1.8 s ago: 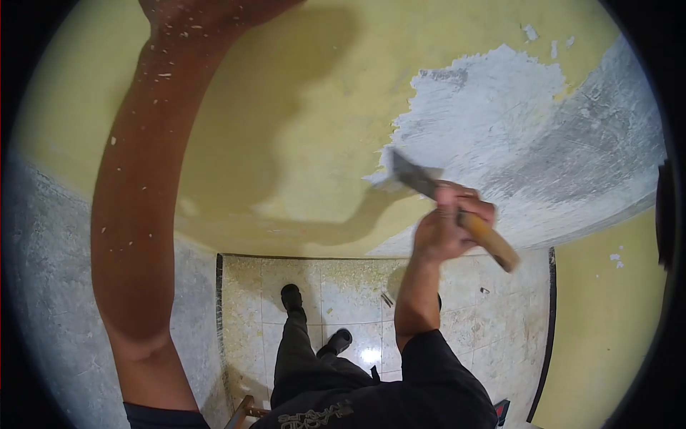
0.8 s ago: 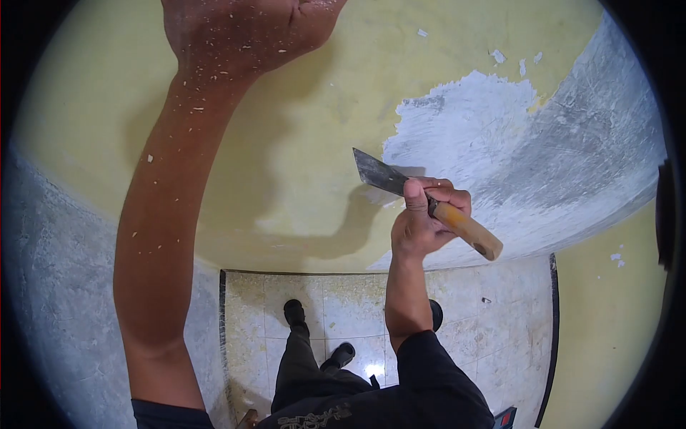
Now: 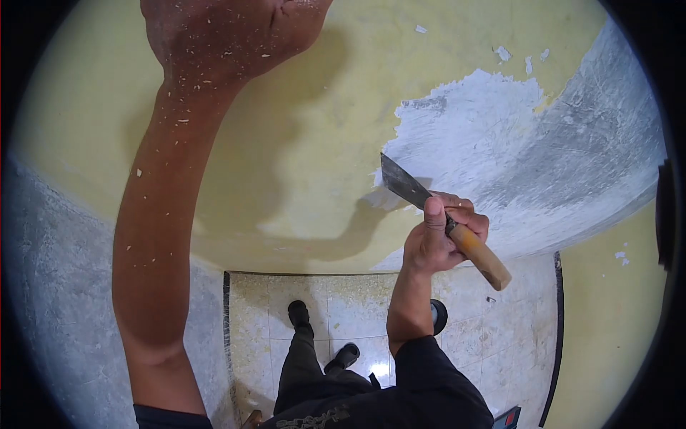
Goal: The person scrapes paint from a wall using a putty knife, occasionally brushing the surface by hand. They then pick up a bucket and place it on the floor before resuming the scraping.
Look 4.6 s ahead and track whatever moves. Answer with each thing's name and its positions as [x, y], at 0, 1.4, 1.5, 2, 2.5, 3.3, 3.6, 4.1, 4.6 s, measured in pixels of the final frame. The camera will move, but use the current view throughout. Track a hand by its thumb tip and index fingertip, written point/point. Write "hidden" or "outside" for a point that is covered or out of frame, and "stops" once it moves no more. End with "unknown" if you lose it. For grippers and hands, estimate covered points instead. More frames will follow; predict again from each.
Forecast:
putty knife with wooden handle: [444, 220] [464, 240] [462, 245] [474, 231] [419, 266] [421, 363] [482, 321] [603, 200] [614, 179]
right hand: [436, 200]/[459, 218] [442, 224]/[458, 229] [445, 230]/[460, 235] [446, 212]/[453, 223] [400, 262]/[409, 267] [416, 362]/[420, 360] [469, 319]/[478, 318] [597, 180]/[603, 192] [611, 150]/[616, 171]

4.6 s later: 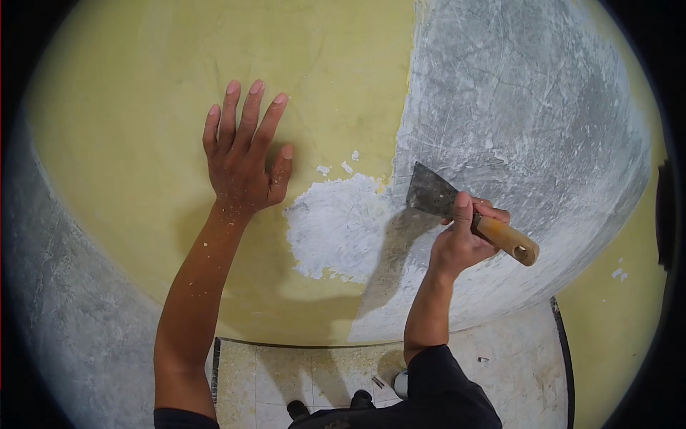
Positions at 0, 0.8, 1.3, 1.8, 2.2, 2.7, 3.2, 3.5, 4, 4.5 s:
putty knife with wooden handle: [468, 217] [453, 214] [449, 218] [446, 221] [456, 220] [451, 215] [445, 217] [442, 224] [440, 223] [437, 233]
right hand: [455, 195]/[474, 209] [443, 195]/[463, 208] [448, 201]/[466, 218] [446, 194]/[465, 209] [442, 198]/[459, 214] [450, 198]/[465, 215] [447, 199]/[460, 216] [438, 198]/[453, 217] [434, 200]/[453, 216] [433, 207]/[450, 222]

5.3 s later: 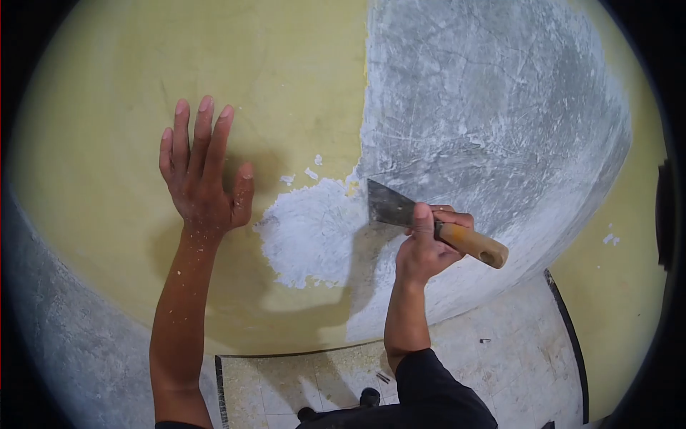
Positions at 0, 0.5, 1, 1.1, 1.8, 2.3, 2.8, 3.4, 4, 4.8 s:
putty knife with wooden handle: [433, 225] [414, 217] [393, 230] [430, 227] [437, 346] [408, 357] [366, 338] [383, 244] [374, 237] [379, 241]
left hand: [244, 161]/[223, 111] [242, 158]/[221, 106] [240, 161]/[222, 109] [240, 159]/[224, 108] [392, 321]/[407, 294] [374, 347]/[371, 344] [353, 328]/[349, 311] [281, 290]/[235, 267] [287, 297]/[240, 275] [286, 303]/[242, 277]
right hand: [412, 207]/[434, 220] [401, 201]/[425, 211] [391, 208]/[418, 218] [382, 213]/[409, 221] [435, 340]/[436, 342] [438, 374]/[412, 347] [374, 356]/[364, 328] [380, 258]/[379, 220] [369, 257]/[373, 213] [376, 258]/[378, 213]

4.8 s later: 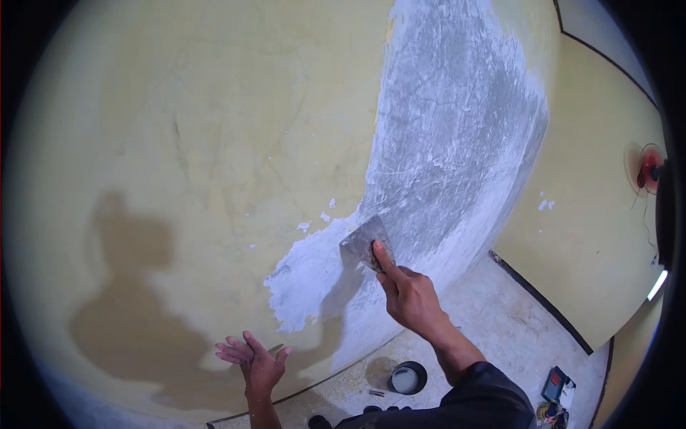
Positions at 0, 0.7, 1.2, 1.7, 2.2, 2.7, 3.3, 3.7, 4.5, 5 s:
putty knife with wooden handle: [382, 263] [369, 271] [351, 264] [347, 278] [343, 259] [388, 343] [372, 267] [369, 266] [370, 255] [367, 253]
left hand: [287, 348]/[241, 335] [290, 356]/[243, 335] [292, 367]/[243, 347] [282, 380]/[246, 356] [287, 398]/[254, 374] outside/[283, 413] [242, 285]/[212, 252] [243, 290]/[225, 256] unknown
right hand: [380, 278]/[376, 239] [368, 283]/[360, 245] [354, 284]/[349, 242] [341, 287]/[347, 245] [340, 272]/[338, 230] [381, 348]/[381, 322] [370, 282]/[369, 249] [367, 277]/[363, 243] [370, 275]/[367, 239] [368, 272]/[367, 234]

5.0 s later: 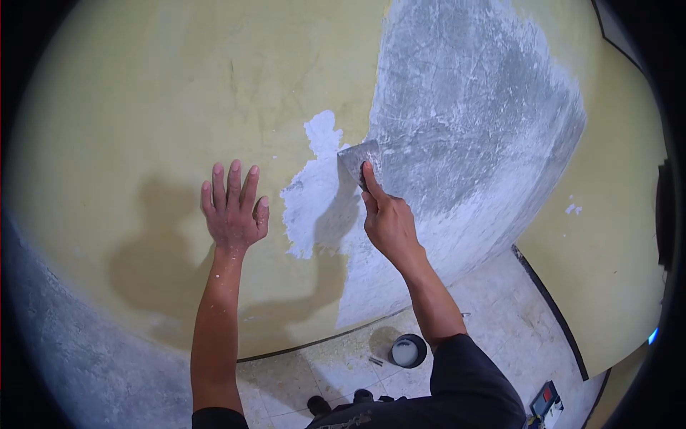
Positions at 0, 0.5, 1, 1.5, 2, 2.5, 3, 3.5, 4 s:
putty knife with wooden handle: [368, 181] [368, 173] [369, 180] [364, 182] [364, 172] [357, 195] [348, 196] [351, 176] [354, 184]
right hand: [367, 199]/[369, 165] [368, 191]/[368, 155] [366, 196]/[368, 160] [360, 198]/[363, 164] [361, 194]/[366, 157] [354, 209]/[359, 174] [341, 208]/[352, 173] [340, 194]/[358, 157] [348, 204]/[358, 167]

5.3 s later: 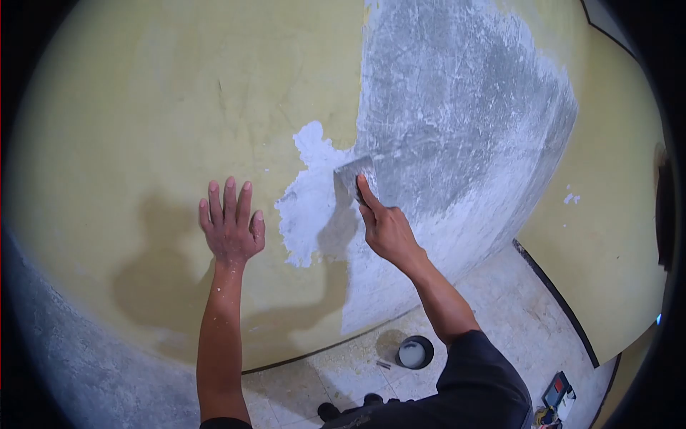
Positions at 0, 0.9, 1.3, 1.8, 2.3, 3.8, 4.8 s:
putty knife with wooden handle: [364, 194] [363, 192] [357, 167] [356, 185] hidden outside [342, 232]
right hand: [362, 207]/[363, 167] [361, 206]/[363, 166] [358, 195]/[362, 154] [356, 198]/[359, 160] [426, 386]/[426, 384] [301, 427]/[284, 416] [343, 251]/[336, 223]

